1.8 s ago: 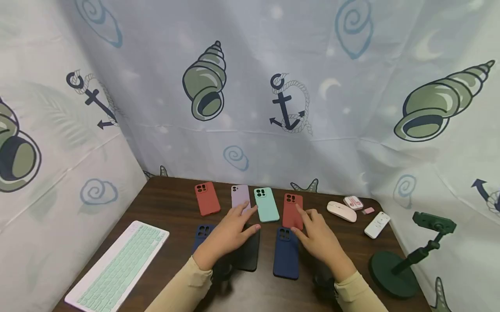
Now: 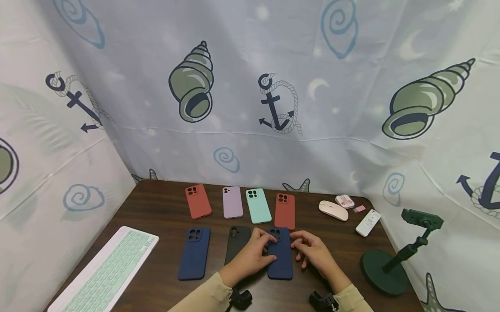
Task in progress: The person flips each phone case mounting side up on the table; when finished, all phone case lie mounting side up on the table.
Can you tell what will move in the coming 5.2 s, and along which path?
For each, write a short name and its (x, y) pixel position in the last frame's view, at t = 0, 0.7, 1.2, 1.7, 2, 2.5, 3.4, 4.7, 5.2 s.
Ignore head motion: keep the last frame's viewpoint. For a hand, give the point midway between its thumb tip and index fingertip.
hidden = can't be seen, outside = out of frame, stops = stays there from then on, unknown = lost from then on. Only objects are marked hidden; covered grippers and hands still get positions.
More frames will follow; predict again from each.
navy blue phone case: (280, 254) (277, 251) (276, 249) (273, 247) (272, 246) (273, 246) (282, 248) (287, 246) (287, 246)
left hand: (270, 249) (271, 244) (271, 244) (269, 241) (268, 240) (267, 239) (267, 243) (233, 222) (223, 228)
right hand: (285, 238) (282, 239) (280, 239) (279, 241) (280, 241) (280, 240) (285, 236) (250, 231) (246, 233)

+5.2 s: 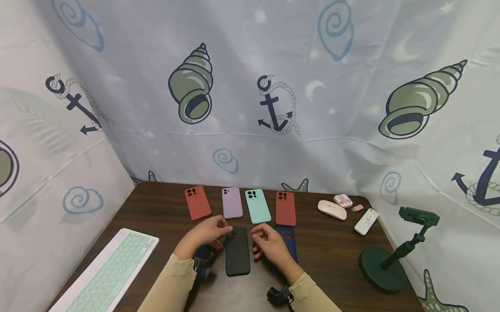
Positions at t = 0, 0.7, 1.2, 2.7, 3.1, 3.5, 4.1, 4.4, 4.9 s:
left hand: (223, 229) (229, 230) (230, 230) (241, 231) (240, 233) (233, 232) (227, 230) (223, 233) (222, 237)
right hand: (246, 233) (243, 236) (245, 234) (243, 236) (240, 242) stops

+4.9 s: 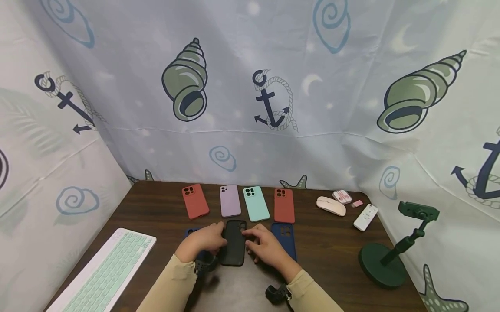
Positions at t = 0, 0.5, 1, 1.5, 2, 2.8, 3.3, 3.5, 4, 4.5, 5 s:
navy blue phone case: (191, 234) (191, 234) (191, 234) (191, 234) (196, 256) (195, 253) (195, 252) (195, 252) (195, 248) (191, 243) (196, 245)
left hand: (220, 236) (219, 226) (183, 230) (180, 236) (187, 240) (194, 237) (195, 238) (194, 238) (192, 238) (182, 231) (183, 236)
right hand: (237, 238) (237, 235) (214, 239) (205, 241) stops

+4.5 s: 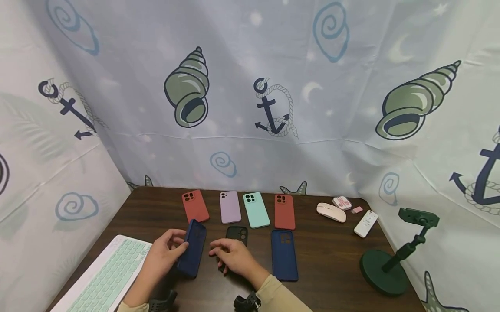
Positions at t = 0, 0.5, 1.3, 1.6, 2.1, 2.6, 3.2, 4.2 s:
navy blue phone case: (192, 249) (197, 251) (199, 259) stops
left hand: (182, 237) (183, 243) (182, 244) (185, 233) (187, 205) (185, 203) (184, 206) (193, 207)
right hand: (206, 248) (205, 249) (206, 247) (208, 236) (206, 213) (206, 204) (206, 210) (205, 208)

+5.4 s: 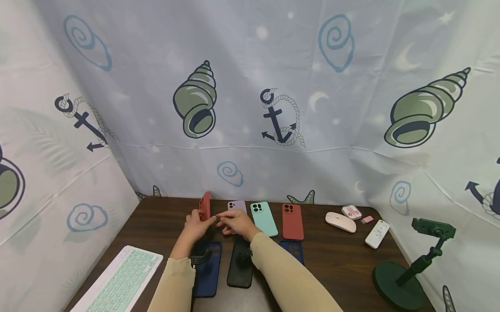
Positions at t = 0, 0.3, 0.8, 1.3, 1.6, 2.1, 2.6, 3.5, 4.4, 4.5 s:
left hand: (202, 215) (197, 214) (191, 214) (191, 219) (191, 219) (205, 213) (219, 217) (226, 223) stops
right hand: (212, 217) (214, 218) (212, 220) (211, 221) (210, 218) (228, 212) (242, 219) (241, 220) (236, 220) (237, 220)

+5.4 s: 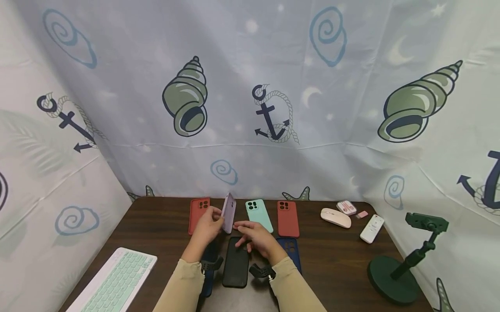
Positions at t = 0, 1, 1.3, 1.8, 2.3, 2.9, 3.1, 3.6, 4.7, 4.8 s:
left hand: (217, 215) (216, 217) (231, 212) (246, 213) (246, 218) (248, 220) (248, 221) (254, 221) stops
right hand: (231, 225) (232, 223) (241, 219) (264, 212) (264, 214) (263, 218) (263, 217) (265, 215) (256, 213) (256, 212)

